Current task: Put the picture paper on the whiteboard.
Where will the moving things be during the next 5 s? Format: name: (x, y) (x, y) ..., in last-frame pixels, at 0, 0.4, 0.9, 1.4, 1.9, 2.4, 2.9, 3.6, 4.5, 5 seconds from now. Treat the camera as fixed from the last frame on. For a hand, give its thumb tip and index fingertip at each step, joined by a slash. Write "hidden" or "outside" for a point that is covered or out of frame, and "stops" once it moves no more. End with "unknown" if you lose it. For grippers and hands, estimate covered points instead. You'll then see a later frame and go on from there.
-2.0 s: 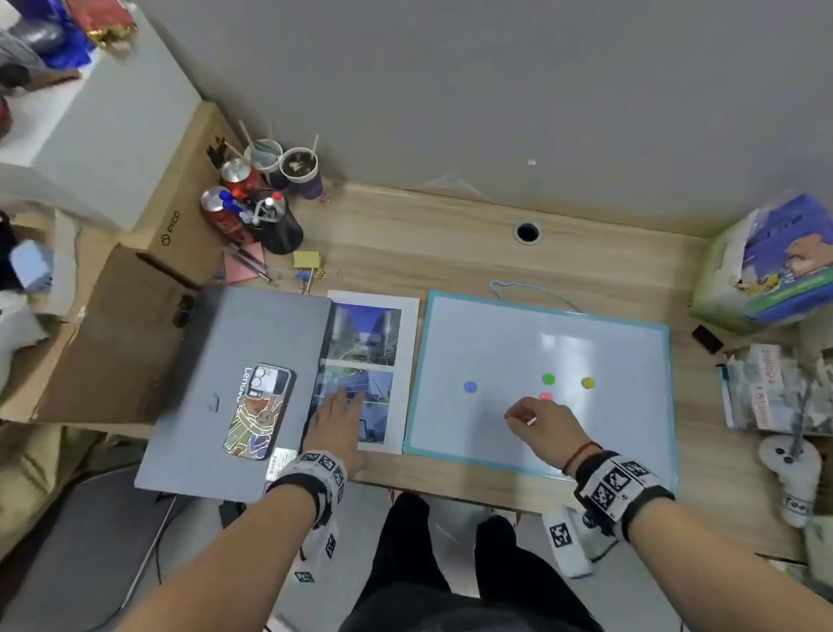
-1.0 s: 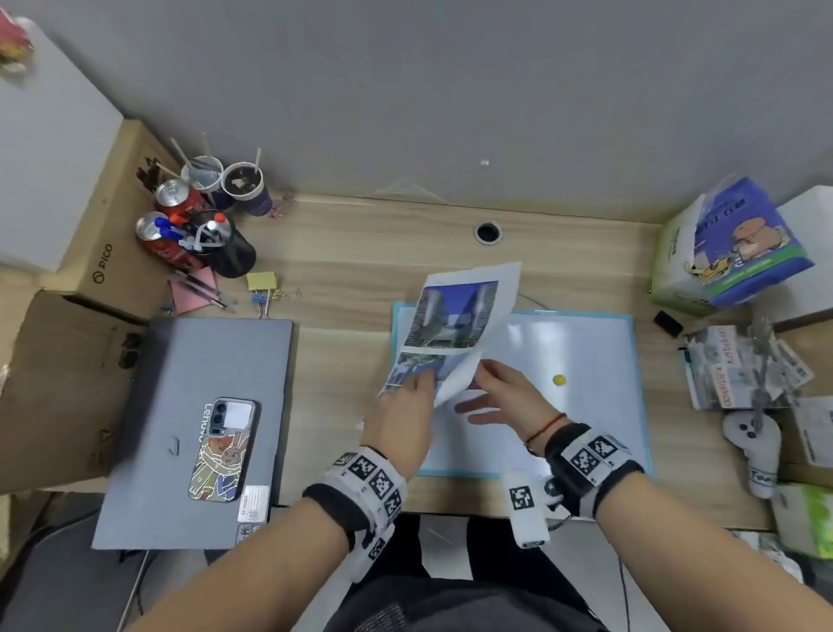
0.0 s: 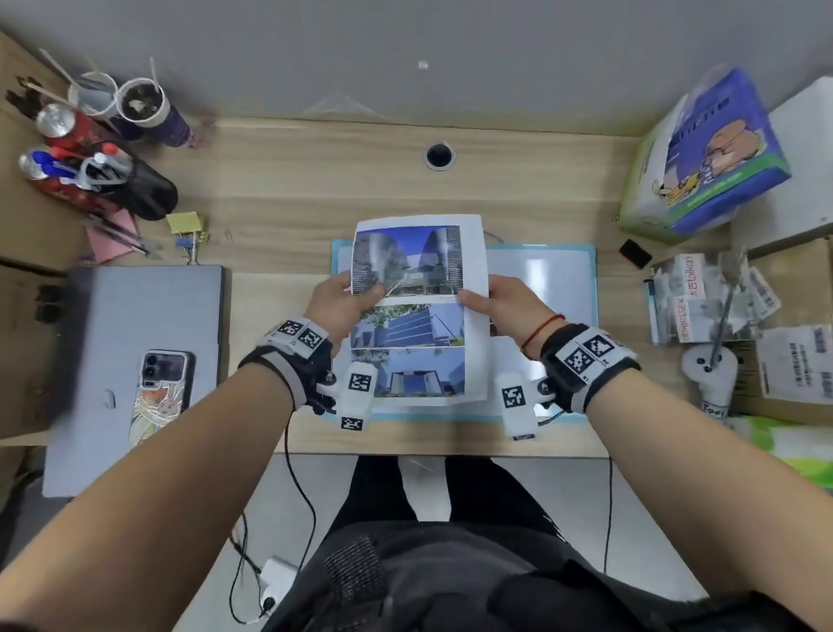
picture paper with building photos: (416, 310) (334, 327) (317, 329) (326, 334) (326, 332) (313, 338) (333, 333) (444, 334) stops
blue round magnet: (388, 342) (388, 342) (388, 342) (388, 342) (388, 342) (388, 342) (435, 330) (506, 312) (479, 304) (479, 302)
green round magnet: (469, 321) (469, 321) (469, 321) (469, 323) (474, 340) hidden hidden (523, 312) (495, 304) (495, 303)
yellow round magnet: (509, 318) (510, 317) hidden hidden hidden (408, 335) (414, 336) hidden hidden hidden
left hand: (384, 287)/(382, 276) (312, 304)/(294, 299) (282, 312)/(265, 294) (295, 314)/(274, 299) (299, 312)/(275, 298) (281, 320)/(256, 304) (304, 311)/(281, 296) (416, 319)/(395, 298) (418, 322)/(391, 309) (430, 336)/(417, 284)
right hand: (458, 290)/(457, 299) (505, 323)/(507, 307) (476, 320)/(466, 305) (475, 324)/(472, 321) (472, 345)/(468, 343) (402, 339)/(396, 326) (409, 341)/(412, 338) (502, 316)/(504, 310) (476, 307)/(479, 303) (476, 305)/(478, 303)

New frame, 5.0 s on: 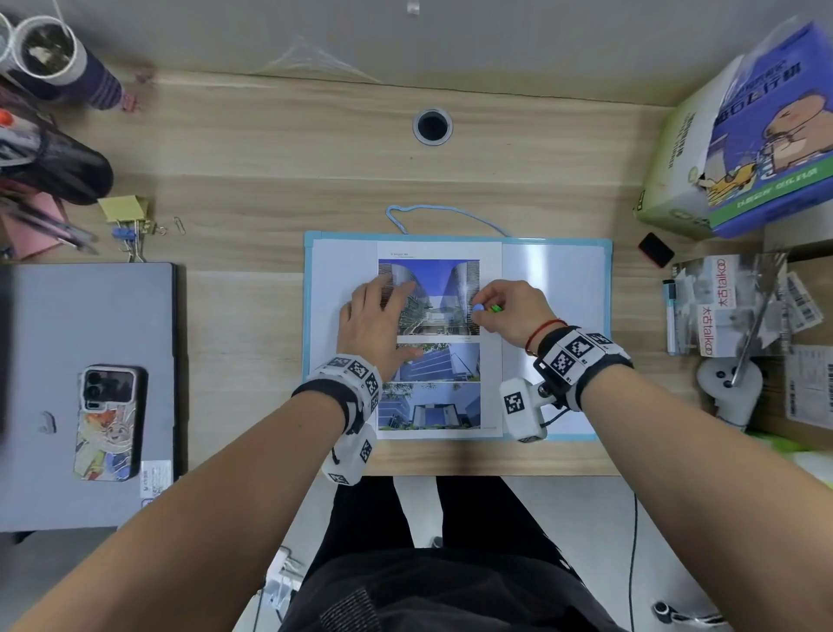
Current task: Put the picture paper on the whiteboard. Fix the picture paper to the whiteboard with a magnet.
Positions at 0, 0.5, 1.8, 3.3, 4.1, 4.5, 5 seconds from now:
blue round magnet: (478, 308) (408, 251) (384, 255) stops
green round magnet: (496, 309) (434, 253) (518, 257) (459, 330) hidden hidden hidden
left hand: (421, 347)/(406, 286) (413, 353)/(408, 285) (421, 348)/(411, 285) (442, 348)/(439, 332) (388, 414)/(383, 416) (383, 416)/(376, 417) (381, 418)/(376, 419)
right hand: (474, 312)/(477, 308) (414, 257)/(409, 251) (490, 261)/(491, 258) (439, 336)/(439, 330) (489, 391)/(475, 391) (486, 419)/(485, 413) (485, 430)/(488, 424)

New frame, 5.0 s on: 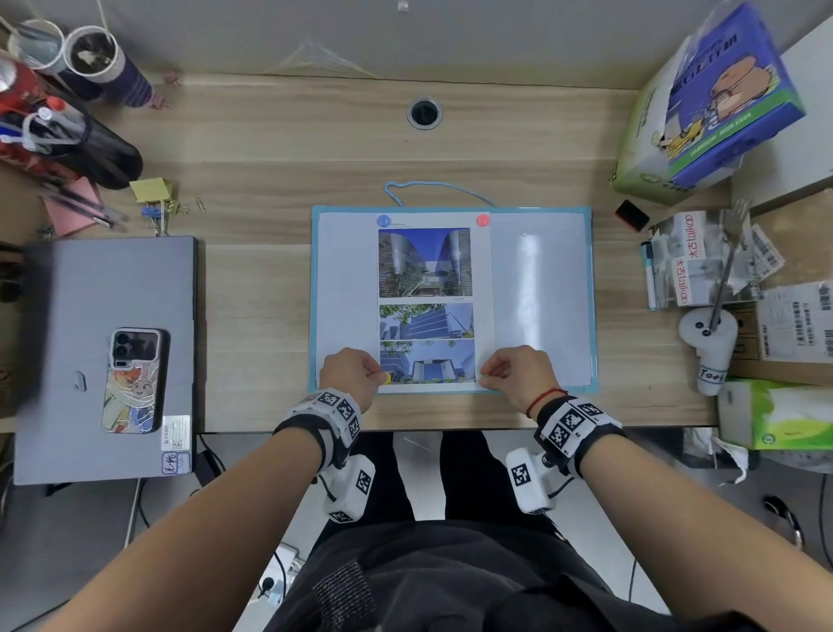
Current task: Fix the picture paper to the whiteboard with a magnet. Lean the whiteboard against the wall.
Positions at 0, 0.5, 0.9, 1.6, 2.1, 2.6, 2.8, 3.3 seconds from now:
picture paper with building photos: (435, 302) (435, 302) (435, 302) (435, 302) (403, 164) (403, 8) outside (407, 3)
blue-framed whiteboard: (453, 300) (453, 300) (453, 300) (456, 314) (426, 162) outside outside outside
blue round magnet: (384, 220) (384, 220) (384, 220) (384, 220) (334, 54) outside stops
red round magnet: (483, 220) (483, 220) (483, 220) (483, 220) (472, 51) outside outside outside
green round magnet: hidden hidden (491, 383) (491, 383) (462, 252) (452, 67) (455, 54) (457, 58)
yellow round magnet: (387, 378) (386, 377) (390, 385) (390, 385) (351, 239) (348, 25) (353, 7) (356, 13)
left hand: (383, 373)/(379, 374) (385, 373)/(380, 375) (376, 356)/(361, 348) (366, 306)/(320, 329) (317, 172)/(252, 168) (324, 52)/(257, 23) (327, 46)/(261, 14) (331, 44)/(257, 13)
right hand: (480, 381)/(483, 376) (481, 377)/(489, 372) (492, 355)/(500, 353) (553, 305)/(593, 297) (540, 180)/(577, 170) (563, 34)/(595, 8) (562, 21)/outside (560, 29)/(608, 1)

